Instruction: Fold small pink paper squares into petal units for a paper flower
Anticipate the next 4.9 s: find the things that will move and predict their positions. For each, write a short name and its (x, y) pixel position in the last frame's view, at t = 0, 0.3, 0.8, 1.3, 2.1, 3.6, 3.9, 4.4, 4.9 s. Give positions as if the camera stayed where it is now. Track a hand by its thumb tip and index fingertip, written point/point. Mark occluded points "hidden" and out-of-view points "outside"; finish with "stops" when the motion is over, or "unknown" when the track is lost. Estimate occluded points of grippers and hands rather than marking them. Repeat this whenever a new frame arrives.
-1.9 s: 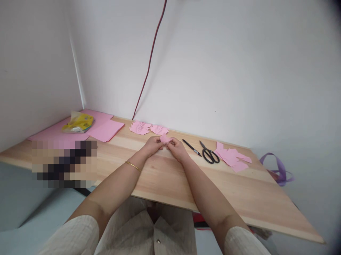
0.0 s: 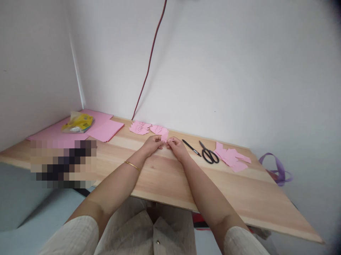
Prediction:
small folded pink paper: (165, 137) (165, 138) (166, 139) (167, 140) (168, 146) (168, 141) stops

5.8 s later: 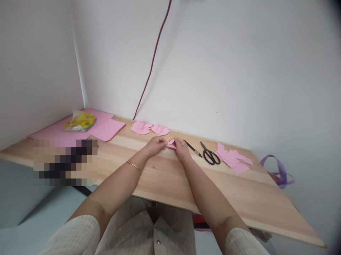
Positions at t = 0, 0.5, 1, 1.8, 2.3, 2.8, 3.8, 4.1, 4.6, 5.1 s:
small folded pink paper: (171, 144) (169, 142) (170, 141) (172, 142) (171, 141) (170, 140) (170, 140) (168, 141) (167, 144) (161, 136)
left hand: (169, 144)/(166, 146) (168, 143)/(166, 145) (168, 143)/(167, 145) (168, 143)/(167, 146) (167, 141)/(165, 144) (169, 142)/(167, 143) (166, 141)/(167, 142) (166, 142)/(168, 143) (166, 143)/(166, 144) (160, 135)/(159, 137)
right hand: (176, 136)/(171, 142) (168, 142)/(169, 145) (170, 141)/(170, 144) (169, 142)/(170, 145) (173, 138)/(171, 143) (170, 141)/(170, 143) (169, 142)/(169, 140) (169, 142)/(168, 142) (168, 144)/(170, 145) (180, 138)/(179, 139)

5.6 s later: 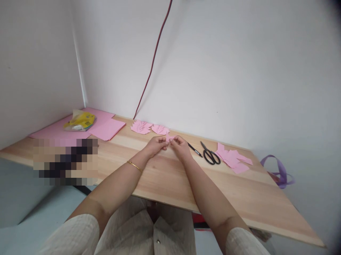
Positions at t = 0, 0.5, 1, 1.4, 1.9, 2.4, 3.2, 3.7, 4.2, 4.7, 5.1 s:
right hand: (171, 140)/(171, 142) (178, 136)/(178, 139) (169, 141)/(169, 144) (171, 139)/(171, 143) (168, 141)/(169, 143) (166, 145)/(168, 148) (165, 145)/(167, 147) (166, 144)/(168, 147) (169, 141)/(169, 146) stops

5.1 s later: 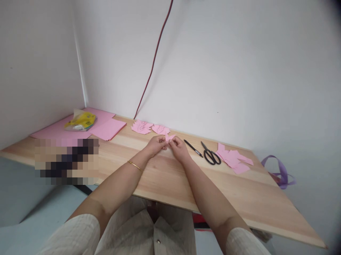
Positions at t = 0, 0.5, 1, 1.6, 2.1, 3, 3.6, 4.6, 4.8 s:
right hand: (170, 141)/(171, 145) (168, 141)/(169, 143) (170, 140)/(170, 142) (170, 141)/(169, 142) (169, 141)/(169, 142) (178, 136)/(177, 134) (170, 141)/(169, 142) stops

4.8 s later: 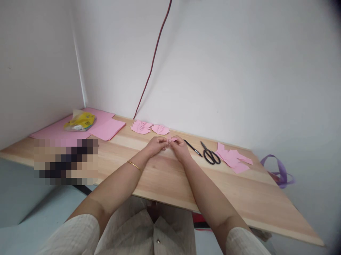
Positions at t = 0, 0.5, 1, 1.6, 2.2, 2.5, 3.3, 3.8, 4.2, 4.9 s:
left hand: (171, 143)/(169, 145) (169, 145)/(168, 148) (169, 147)/(169, 149) (171, 142)/(168, 146) (168, 142)/(167, 141) (168, 141)/(166, 138) (169, 141)/(166, 143) stops
right hand: (170, 141)/(171, 142) (169, 141)/(169, 142) (173, 138)/(171, 141) (169, 141)/(170, 142) (171, 140)/(171, 138) (170, 140)/(170, 143) (170, 140)/(171, 143) (177, 136)/(177, 137) (170, 140)/(171, 141) (176, 140)/(177, 140)

